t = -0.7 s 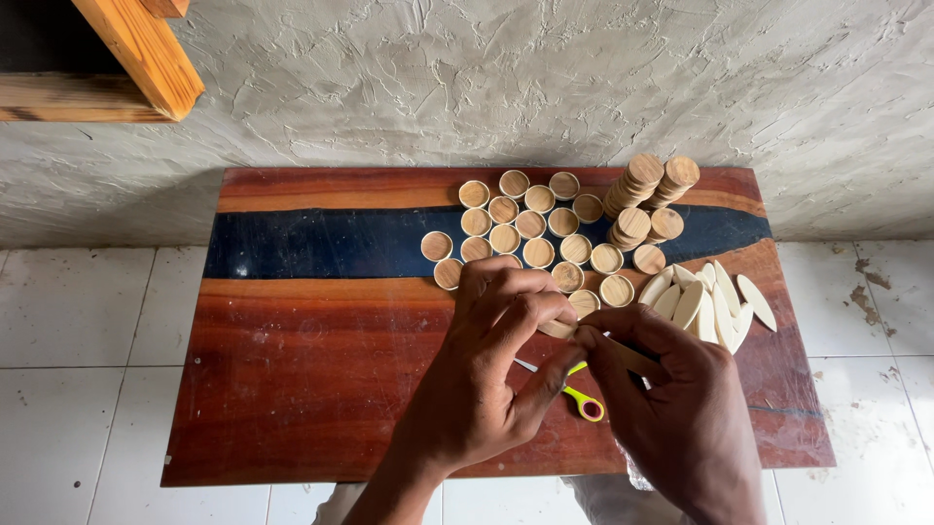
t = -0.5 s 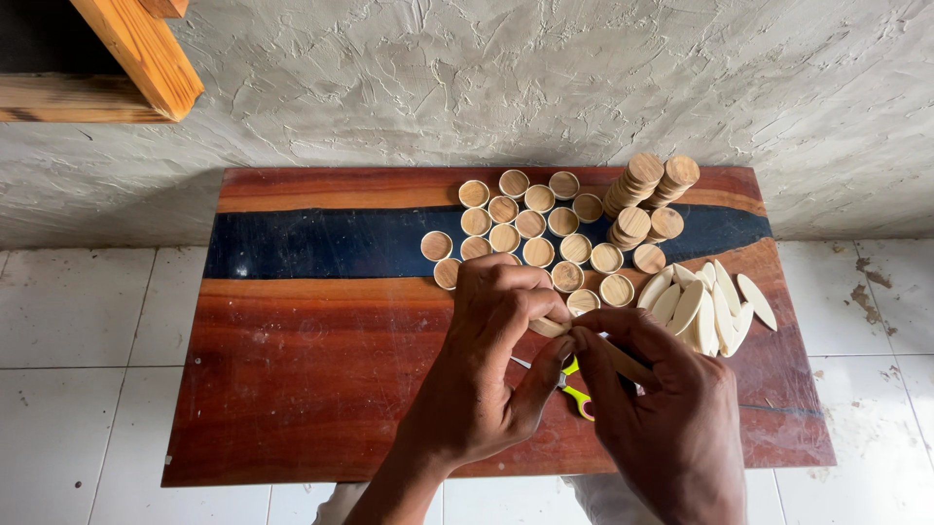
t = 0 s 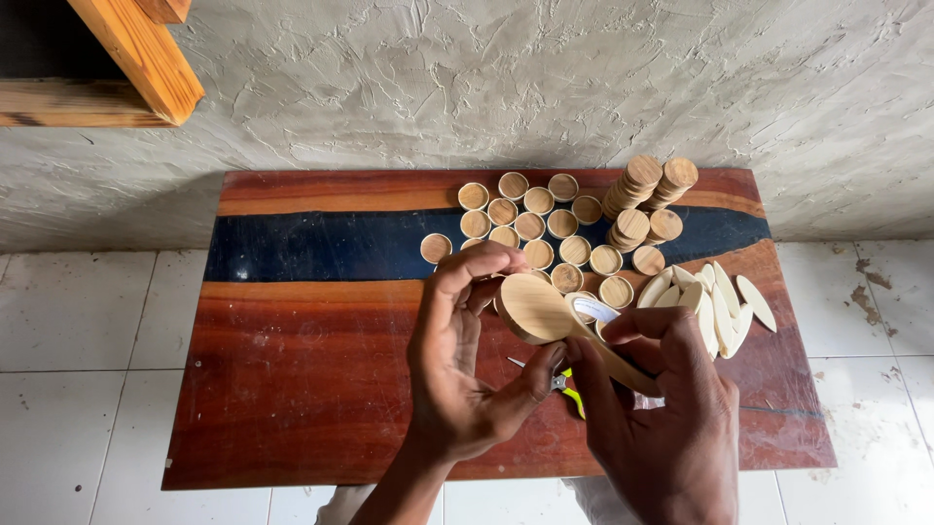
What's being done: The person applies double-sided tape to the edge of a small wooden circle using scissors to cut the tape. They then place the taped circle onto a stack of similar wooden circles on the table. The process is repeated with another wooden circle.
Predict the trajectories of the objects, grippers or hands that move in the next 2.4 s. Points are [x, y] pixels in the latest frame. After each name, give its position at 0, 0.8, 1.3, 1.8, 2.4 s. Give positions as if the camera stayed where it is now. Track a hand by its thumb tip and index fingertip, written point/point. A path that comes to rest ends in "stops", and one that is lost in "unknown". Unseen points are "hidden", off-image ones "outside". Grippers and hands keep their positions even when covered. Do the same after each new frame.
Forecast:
roll of double-sided tape: [613, 343] [617, 345] [618, 346] [611, 342] [611, 323]
left hand: [556, 346]/[505, 262] [553, 356]/[520, 268] [543, 341]/[520, 279] [566, 349]/[515, 270] [537, 364]/[485, 281]
right hand: [574, 343]/[611, 338] [575, 343]/[617, 352] [584, 342]/[622, 354] [586, 357]/[603, 352] [562, 355]/[575, 374]

